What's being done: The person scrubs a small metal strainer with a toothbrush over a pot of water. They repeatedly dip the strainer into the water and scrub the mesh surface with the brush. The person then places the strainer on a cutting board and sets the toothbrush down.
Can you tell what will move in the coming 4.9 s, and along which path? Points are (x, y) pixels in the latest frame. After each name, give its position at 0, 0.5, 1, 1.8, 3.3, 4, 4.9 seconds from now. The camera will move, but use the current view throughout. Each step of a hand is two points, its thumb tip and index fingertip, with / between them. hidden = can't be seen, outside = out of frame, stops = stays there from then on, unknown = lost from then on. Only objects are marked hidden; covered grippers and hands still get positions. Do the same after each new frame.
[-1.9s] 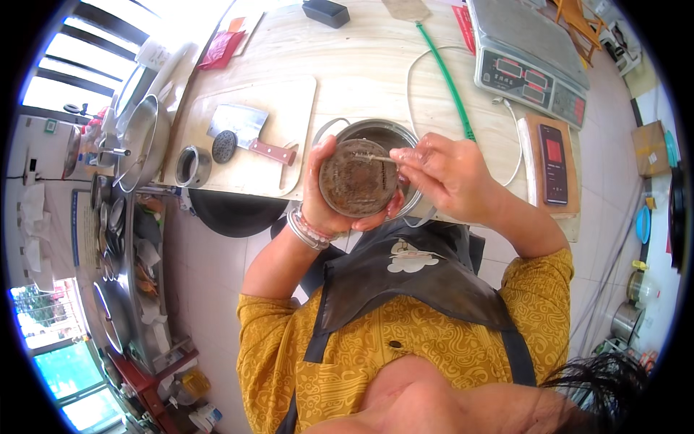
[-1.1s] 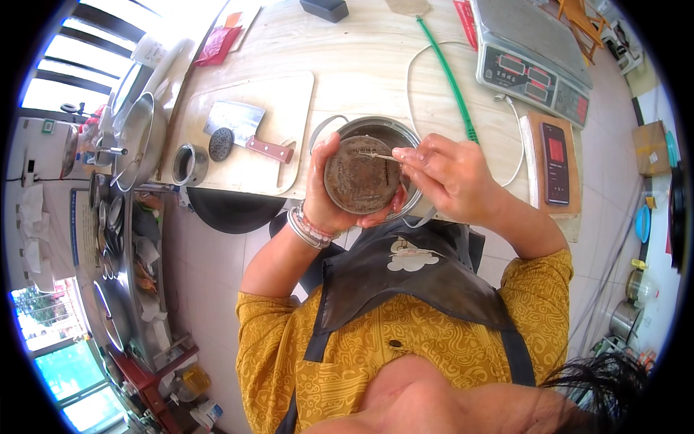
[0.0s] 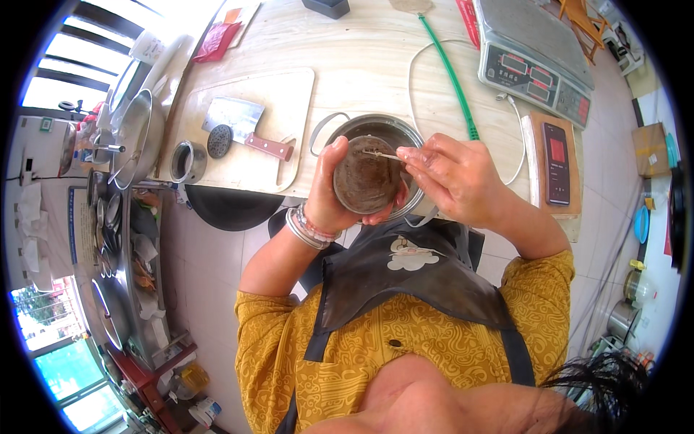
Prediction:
round grimy metal strainer disc: (367, 175) (385, 171) (361, 165) (364, 175) (363, 181) (365, 182) (396, 169)
thin metal pick with wooden handle: (403, 159) (431, 172) (425, 158) (424, 155) (418, 159) (418, 161) (443, 168)
left hand: (328, 130)/(404, 161) (409, 202)/(389, 128) (329, 132)/(405, 146) (327, 128)/(414, 176) (323, 133)/(412, 183) (340, 137)/(408, 186) (422, 202)/(387, 131)
right hand: (417, 169)/(405, 151) (430, 179)/(419, 167) (436, 165)/(421, 148) (437, 159)/(420, 146) (431, 165)/(413, 154) (433, 171)/(418, 157) (446, 170)/(430, 162)

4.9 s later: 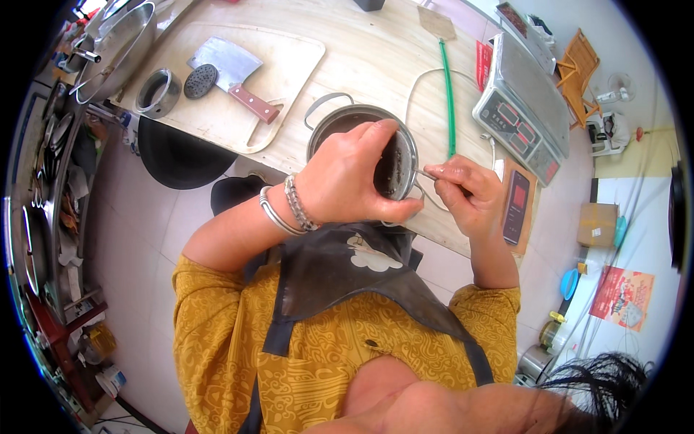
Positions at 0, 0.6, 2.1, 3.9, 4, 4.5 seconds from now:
round grimy metal strainer disc: (393, 165) (381, 150) (372, 163) (380, 151) (380, 152) (364, 153)
thin metal pick with wooden handle: (436, 178) (432, 164) (394, 153) (391, 151) (392, 153) (405, 178)
left hand: (407, 203)/(398, 127) (394, 181)/(389, 118) (366, 187)/(349, 149) (358, 165)/(356, 156) (357, 164)/(356, 154) (344, 159)/(341, 155)
right hand: (435, 181)/(427, 169) (440, 174)/(433, 158) (399, 162)/(401, 160) (398, 164)/(404, 165) (397, 164)/(404, 164) (401, 187)/(402, 174)

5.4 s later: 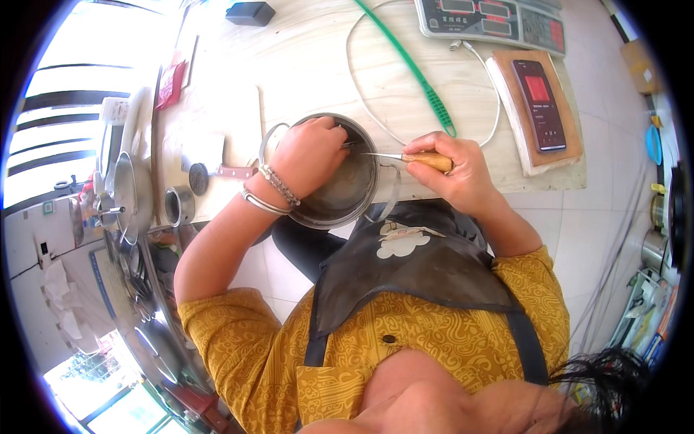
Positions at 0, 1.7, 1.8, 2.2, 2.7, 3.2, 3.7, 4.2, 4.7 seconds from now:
round grimy metal strainer disc: (348, 141) (301, 165) (298, 167) (310, 171) (310, 183) (322, 166) (302, 148) (305, 183) (313, 187)
thin metal pick with wooden handle: (410, 158) (336, 151) (331, 151) (325, 150) (325, 157) (341, 159) (346, 154) (326, 159) (332, 160)
left hand: (339, 153)/(335, 144) (254, 148)/(309, 119) (251, 149)/(312, 122) (268, 148)/(331, 133) (273, 156)/(331, 153) (337, 187)/(333, 125) (302, 157)/(330, 127) (270, 149)/(327, 162) (292, 164)/(341, 155)
right hand: (412, 169)/(411, 153) (363, 161)/(326, 143) (360, 160)/(316, 145) (354, 163)/(297, 146) (356, 164)/(298, 152) (362, 165)/(330, 156) (377, 164)/(328, 149) (362, 169)/(301, 152) (365, 172)/(310, 155)

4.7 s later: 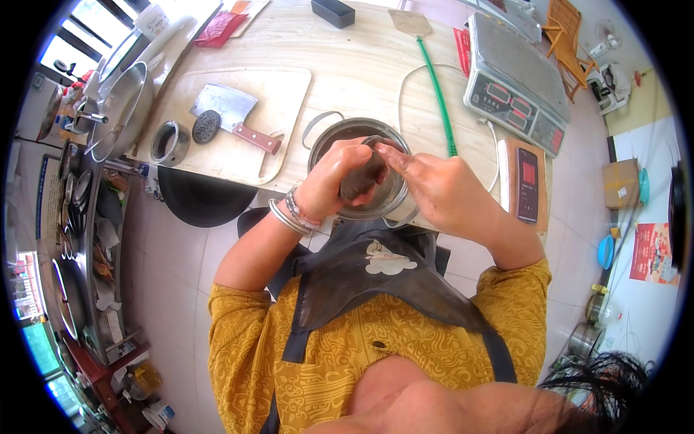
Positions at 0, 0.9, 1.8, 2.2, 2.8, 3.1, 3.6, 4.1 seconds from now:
round grimy metal strainer disc: (363, 174) (353, 160) (366, 151) (349, 151) (350, 156) (355, 165) (343, 146) (354, 166)
thin metal pick with wooden handle: (391, 158) (381, 153) (389, 158) (383, 151) (378, 150) (377, 155) (388, 157) (380, 157)
left hand: (364, 144)/(396, 159) (331, 117)/(387, 147) (375, 151)/(386, 142) (324, 110)/(382, 134) (318, 114)/(388, 140) (349, 135)/(383, 137) (333, 114)/(376, 128) (350, 129)/(387, 143)
right hand: (410, 180)/(380, 145) (399, 176)/(376, 136) (406, 183)/(383, 145) (404, 176)/(382, 134) (395, 174)/(374, 132) (399, 180)/(375, 140) stops

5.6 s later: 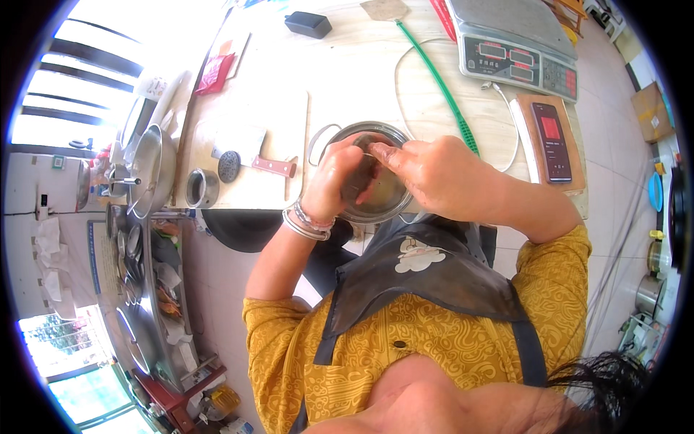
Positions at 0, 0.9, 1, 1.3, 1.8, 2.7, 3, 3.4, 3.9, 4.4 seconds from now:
round grimy metal strainer disc: (359, 173) (349, 167) (351, 168) (359, 154) (346, 163) (364, 152) (345, 161) (351, 170) (372, 145) (378, 142)
thin metal pick with wooden handle: (385, 158) (373, 158) (375, 157) (376, 163) (380, 159) (387, 164) (382, 157) (374, 160) (396, 159) (405, 158)
left hand: (357, 147)/(388, 143) (315, 132)/(387, 143) (315, 133)/(391, 146) (363, 162)/(379, 141) (316, 131)/(381, 139) (376, 160)/(382, 140) (318, 128)/(382, 136) (324, 135)/(389, 147) (377, 151)/(390, 135) (392, 156)/(385, 138)
right hand: (405, 173)/(377, 148) (405, 176)/(369, 141) (406, 176)/(370, 142) (406, 188)/(378, 154) (404, 175)/(373, 146) (404, 184)/(376, 149) (409, 176)/(380, 146) (405, 178)/(370, 145) (407, 170)/(382, 152) (409, 162)/(392, 156)

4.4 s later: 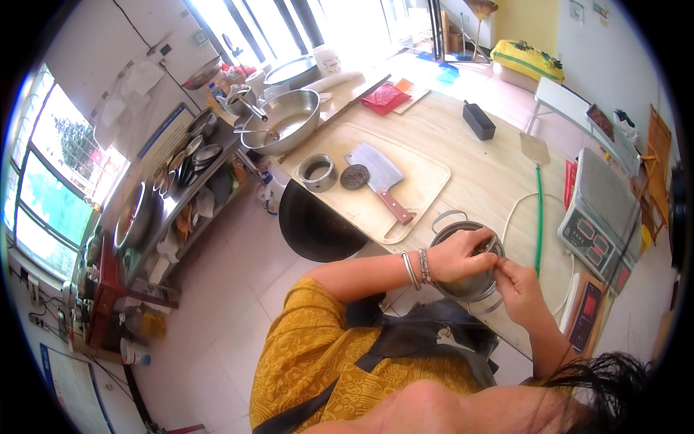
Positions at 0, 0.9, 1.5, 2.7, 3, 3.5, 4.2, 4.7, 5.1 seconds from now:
round grimy metal strainer disc: (486, 245) (460, 236) (462, 249) (462, 245) (462, 248) (484, 245) (490, 243) (481, 237) (474, 252)
thin metal pick with wooden handle: (497, 267) (492, 264) (481, 253) (485, 252) (482, 249) (495, 262) (505, 257) (496, 248) (497, 246)
left hand: (491, 260)/(489, 246) (472, 227)/(486, 226) (457, 208)/(494, 250) (458, 211)/(492, 246) (459, 214)/(492, 249) (488, 263)/(492, 238) (498, 254)/(491, 250) (487, 228)/(488, 238) (490, 226)/(495, 245)
right hand: (497, 271)/(489, 260) (498, 279)/(490, 260) (485, 274)/(481, 238) (491, 272)/(482, 238) (490, 270)/(481, 235) (497, 269)/(489, 250) (505, 265)/(495, 257) (505, 265)/(497, 245) (502, 255)/(493, 232)

